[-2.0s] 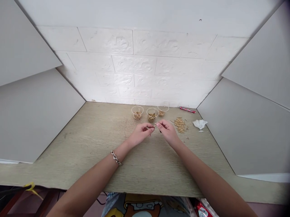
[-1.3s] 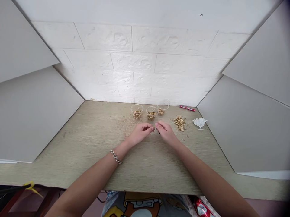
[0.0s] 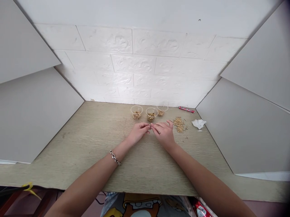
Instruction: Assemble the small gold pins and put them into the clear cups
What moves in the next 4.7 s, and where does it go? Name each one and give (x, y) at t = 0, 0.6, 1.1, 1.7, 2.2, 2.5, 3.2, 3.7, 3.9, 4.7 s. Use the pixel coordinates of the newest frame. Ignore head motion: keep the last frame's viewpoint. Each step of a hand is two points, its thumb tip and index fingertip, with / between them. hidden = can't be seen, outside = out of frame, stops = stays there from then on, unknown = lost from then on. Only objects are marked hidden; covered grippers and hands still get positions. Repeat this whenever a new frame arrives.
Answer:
small gold pin tip: hidden hidden hidden hidden hidden (162, 104) (153, 125) (151, 126) (150, 124) hidden
left hand: (152, 127)/(153, 127) (152, 128)/(152, 131) (152, 128)/(150, 132) (150, 127)/(149, 132) (150, 127)/(150, 132) (150, 127)/(149, 130) (150, 127)/(149, 130) (149, 126)/(150, 127) (148, 125)/(148, 126) (150, 126)/(150, 130)
right hand: (154, 127)/(150, 126) (152, 129)/(150, 127) (157, 123)/(155, 119) (161, 112)/(162, 109) (161, 112)/(162, 109) (165, 107)/(164, 107) (155, 126)/(154, 127) (151, 127)/(151, 128) (151, 127)/(149, 126) (154, 125)/(154, 128)

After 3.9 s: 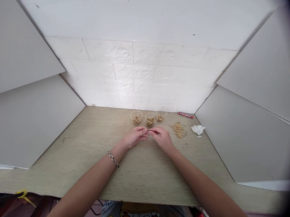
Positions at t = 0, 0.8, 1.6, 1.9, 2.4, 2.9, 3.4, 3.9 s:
small gold pin: (148, 130) (150, 131) (151, 133) (151, 133) (150, 134) stops
left hand: (147, 130)/(148, 132) (149, 131)/(149, 135) (150, 133)/(148, 138) (149, 132)/(149, 136) (149, 134)/(149, 136) (148, 134)/(149, 136) (149, 135)/(149, 136) (150, 136)/(150, 139)
right hand: (150, 132)/(149, 131) (153, 131)/(153, 134) (154, 134)/(154, 137) (154, 134)/(154, 138) (153, 135)/(154, 139) (152, 135)/(152, 139) (152, 135)/(152, 139) (154, 137)/(154, 140)

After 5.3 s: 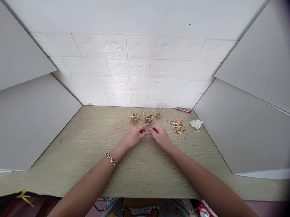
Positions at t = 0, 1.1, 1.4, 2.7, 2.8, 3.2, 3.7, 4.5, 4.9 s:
left hand: (148, 133)/(150, 125) (147, 130)/(148, 132) (147, 130)/(148, 133) stops
right hand: (150, 129)/(149, 132) (151, 129)/(153, 134) (151, 130)/(153, 134) (151, 131)/(154, 135) (151, 131)/(154, 135) (151, 132)/(156, 136) (151, 131)/(154, 135) (152, 134)/(151, 138) (149, 133)/(149, 134)

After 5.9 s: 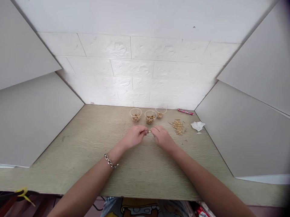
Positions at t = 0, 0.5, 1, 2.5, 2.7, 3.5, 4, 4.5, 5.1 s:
small gold pin: (150, 131) (150, 127) (147, 131) (155, 126) (154, 126) (154, 126) (152, 128) (152, 129) (154, 125)
right hand: (154, 133)/(152, 137) (155, 129)/(152, 130) (149, 133)/(149, 134) (156, 126)/(155, 128) (156, 126)/(156, 128) (155, 128)/(155, 131) (154, 126)/(155, 130) (153, 127)/(157, 133) (155, 126)/(156, 131)

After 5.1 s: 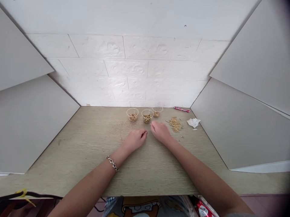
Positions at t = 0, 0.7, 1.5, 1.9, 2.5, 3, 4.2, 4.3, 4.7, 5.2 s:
small gold pin: (151, 124) (150, 128) (151, 129) (149, 127) (146, 128) (169, 121) hidden hidden hidden hidden
small gold pin: hidden hidden hidden hidden hidden hidden hidden hidden (134, 111) (139, 120)
left hand: (146, 133)/(146, 137) (147, 134)/(148, 134) (147, 134)/(146, 138) (147, 134)/(147, 135) (143, 130)/(145, 131) (144, 132)/(147, 133) (148, 138)/(152, 132) (148, 138)/(152, 132) (147, 133)/(150, 132) (138, 120)/(141, 121)
right hand: (152, 125)/(153, 129) (153, 124)/(155, 129) (152, 126)/(153, 130) (151, 125)/(153, 131) (149, 129)/(147, 130) (171, 121)/(170, 125) (133, 114)/(131, 113) (133, 113)/(131, 114) (135, 108)/(134, 111) (141, 118)/(140, 121)

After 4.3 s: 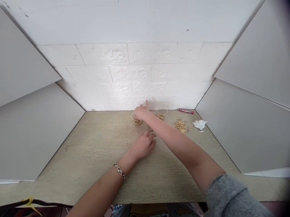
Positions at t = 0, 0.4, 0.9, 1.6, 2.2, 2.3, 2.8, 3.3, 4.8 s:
small gold pin: hidden (139, 114) (145, 123) (149, 128) (149, 128) (150, 129) (153, 132) stops
small gold pin sleeve: hidden hidden hidden hidden (152, 115) (154, 121) (156, 132) stops
left hand: (154, 142)/(158, 136) (153, 136)/(156, 135) (144, 124)/(147, 125) (150, 129)/(150, 131) (150, 129)/(151, 132) (150, 129)/(151, 132) (153, 133)/(154, 135) (155, 134)/(155, 136) (154, 134)/(155, 137)
right hand: (137, 116)/(136, 117) (140, 112)/(139, 114) (147, 121)/(146, 124) (153, 118)/(151, 116) (153, 115)/(153, 117) (156, 121)/(156, 125) (157, 133)/(155, 133) stops

